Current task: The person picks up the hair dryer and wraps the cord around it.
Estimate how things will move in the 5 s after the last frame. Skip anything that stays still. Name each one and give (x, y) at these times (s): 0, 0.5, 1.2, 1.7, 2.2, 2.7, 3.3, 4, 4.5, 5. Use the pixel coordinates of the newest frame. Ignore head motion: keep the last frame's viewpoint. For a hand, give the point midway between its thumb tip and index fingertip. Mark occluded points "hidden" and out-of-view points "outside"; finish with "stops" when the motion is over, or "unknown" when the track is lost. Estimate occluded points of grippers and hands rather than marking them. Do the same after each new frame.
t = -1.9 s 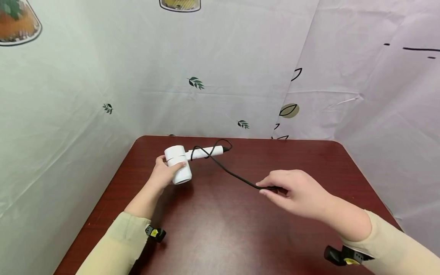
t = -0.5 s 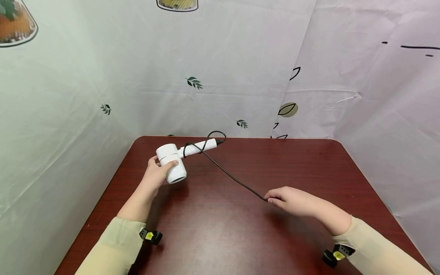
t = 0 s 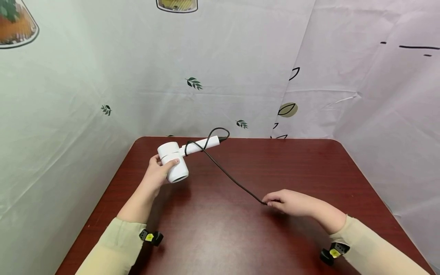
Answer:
white hair dryer with black cord: (182, 153) (185, 153) (193, 153) (199, 158) (205, 163) (211, 172) (216, 187) (217, 192) (216, 192) (213, 189)
left hand: (164, 158) (167, 158) (175, 160) (179, 163) (185, 168) (192, 174) (198, 184) (201, 188) (200, 188) (198, 184)
right hand: (264, 207) (263, 207) (260, 201) (259, 194) (260, 186) (262, 176) (263, 162) (264, 146) (264, 141) (265, 138)

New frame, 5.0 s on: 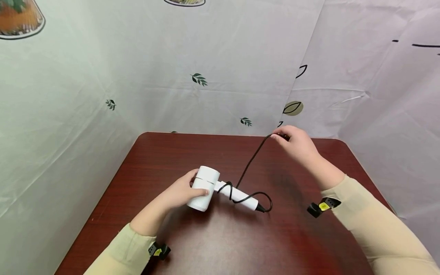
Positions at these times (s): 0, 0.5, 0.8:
white hair dryer with black cord: (217, 186) (213, 181) (210, 177)
left hand: (202, 182) (195, 177) (192, 175)

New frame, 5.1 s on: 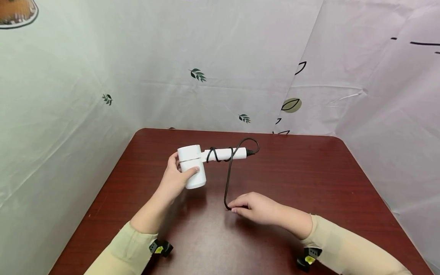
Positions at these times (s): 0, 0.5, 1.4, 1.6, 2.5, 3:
white hair dryer with black cord: (203, 157) (205, 157) (217, 172) (217, 173) (219, 180) (217, 178)
left hand: (183, 160) (186, 161) (197, 170) (198, 170) stops
right hand: (227, 212) (235, 202) (251, 182) (252, 178) (261, 164) (258, 162)

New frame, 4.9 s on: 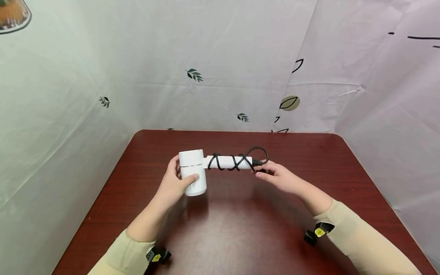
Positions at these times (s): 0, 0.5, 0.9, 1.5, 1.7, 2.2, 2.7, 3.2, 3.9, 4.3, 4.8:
white hair dryer with black cord: (206, 163) (209, 167) (211, 167) (211, 167) (212, 167) (215, 166) (218, 166) (221, 165) (223, 169) (225, 172) (226, 172)
left hand: (186, 166) (189, 168) (192, 168) (193, 169) (194, 168) (197, 166) (200, 165) (205, 164) (209, 169) (214, 174) (211, 170)
right hand: (252, 175) (254, 175) (255, 169) (262, 160) (261, 160) (265, 158) (267, 157) (264, 157) (263, 162) stops

